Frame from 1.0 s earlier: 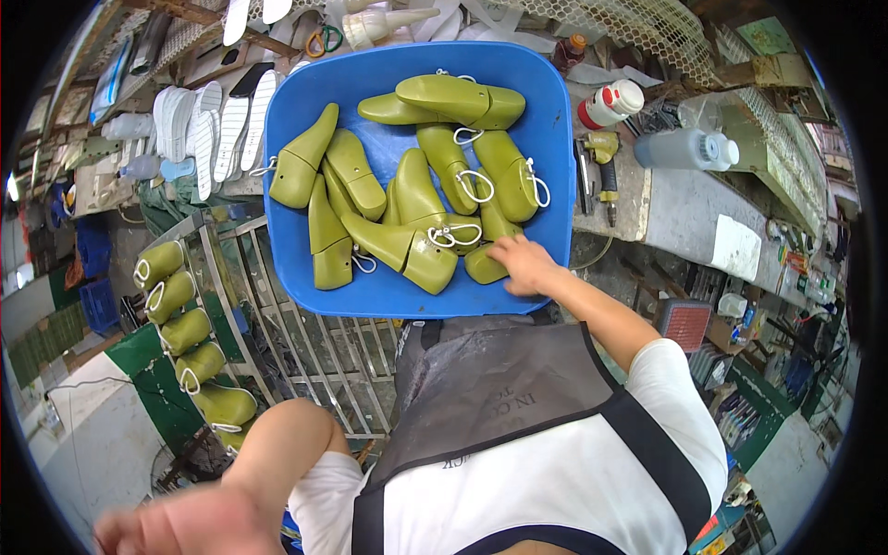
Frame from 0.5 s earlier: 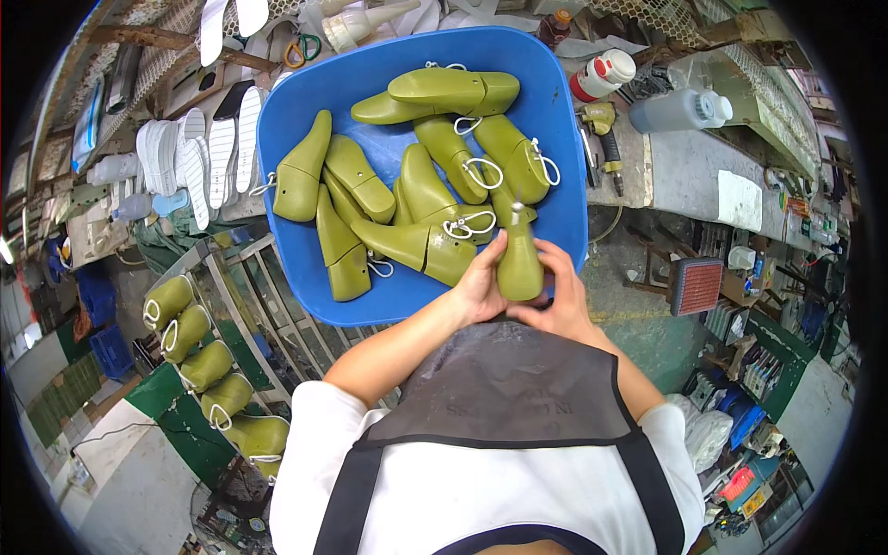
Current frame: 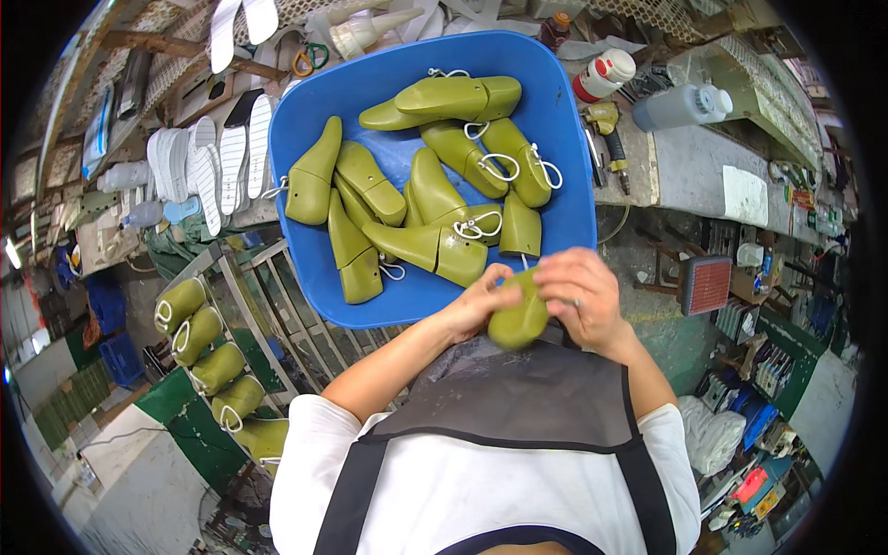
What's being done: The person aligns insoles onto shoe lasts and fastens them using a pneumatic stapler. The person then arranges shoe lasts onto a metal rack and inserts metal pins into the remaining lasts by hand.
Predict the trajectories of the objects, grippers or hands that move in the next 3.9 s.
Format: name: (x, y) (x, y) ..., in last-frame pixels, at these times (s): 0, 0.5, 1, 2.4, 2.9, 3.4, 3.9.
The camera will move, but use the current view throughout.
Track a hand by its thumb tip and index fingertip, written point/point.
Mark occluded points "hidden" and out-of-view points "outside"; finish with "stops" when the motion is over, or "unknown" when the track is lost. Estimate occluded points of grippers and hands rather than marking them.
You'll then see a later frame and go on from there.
green shoe last with white cord: (519, 287) (528, 277) (464, 301) (528, 127) stops
green shoe last with white cord: (430, 250) (430, 250) (430, 250) (392, 201) (394, 175) stops
green shoe last with white cord: (443, 198) (443, 198) (443, 198) (456, 214) (463, 258) (479, 324) (455, 318)
left hand: (518, 286)/(518, 281) (535, 186)/(580, 194) (453, 303)/(481, 254) (451, 232)/(438, 188) (453, 287)/(467, 280) (477, 346)/(479, 285) (468, 212)/(530, 194)
right hand: (541, 308)/(547, 288) (710, 517)/(605, 553) (546, 313)/(539, 299) (487, 244)/(501, 201) (516, 304)/(504, 262) (525, 332)/(529, 336) (523, 543)/(483, 536)

